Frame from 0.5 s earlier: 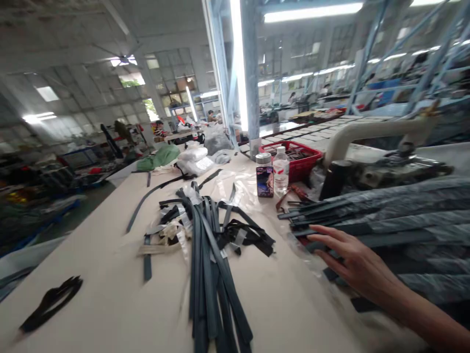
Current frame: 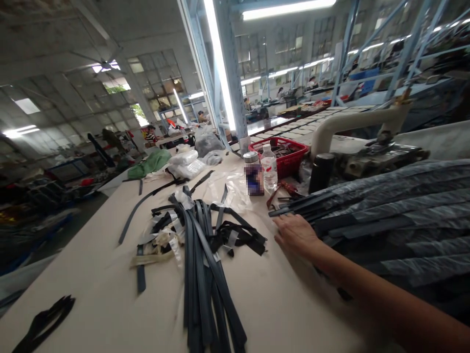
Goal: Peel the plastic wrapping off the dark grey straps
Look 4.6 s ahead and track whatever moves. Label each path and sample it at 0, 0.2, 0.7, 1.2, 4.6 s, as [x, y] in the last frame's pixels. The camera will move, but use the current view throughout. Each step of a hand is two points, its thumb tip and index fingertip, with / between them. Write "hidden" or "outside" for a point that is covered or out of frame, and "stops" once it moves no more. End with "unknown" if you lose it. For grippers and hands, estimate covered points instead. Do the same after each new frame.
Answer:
clear plastic sleeve: [288, 257] [281, 242] [256, 239] [262, 243] [171, 261]
right hand: [277, 234]/[274, 225] [276, 230]/[266, 225] [243, 224]/[238, 213] [244, 219]/[240, 211] [217, 271]/[217, 278]

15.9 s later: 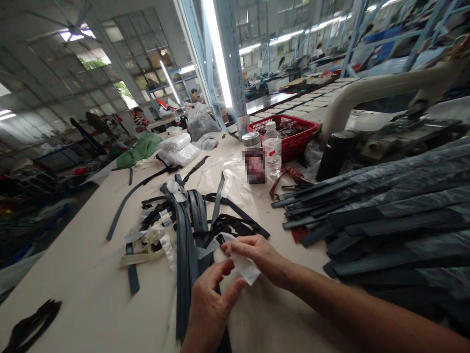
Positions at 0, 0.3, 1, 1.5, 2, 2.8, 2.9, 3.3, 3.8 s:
clear plastic sleeve: [239, 260] [236, 261] [231, 262] [149, 256] outside [116, 268] [122, 270] [132, 271] [155, 268]
left hand: [240, 279]/[236, 269] [242, 272]/[250, 281] unknown
right hand: [229, 243]/[225, 253] [228, 249]/[224, 260] [229, 249]/[225, 258] [232, 247]/[227, 253] [197, 309]/[184, 312] [218, 292]/[216, 292] [218, 288]/[222, 289] [211, 288]/[219, 287] [207, 270]/[216, 281]

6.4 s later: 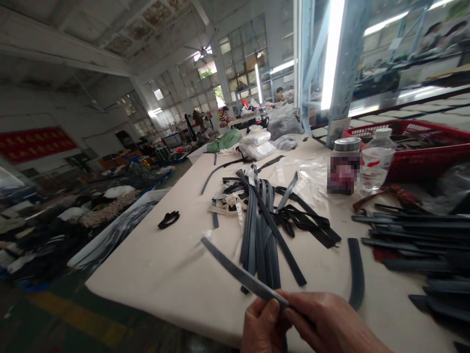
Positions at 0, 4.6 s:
clear plastic sleeve: [242, 276] [365, 301]
dark grey strap: [279, 299] [362, 296]
left hand: [272, 298]/[273, 293] [341, 269]/[342, 269]
right hand: [291, 311]/[295, 329] outside

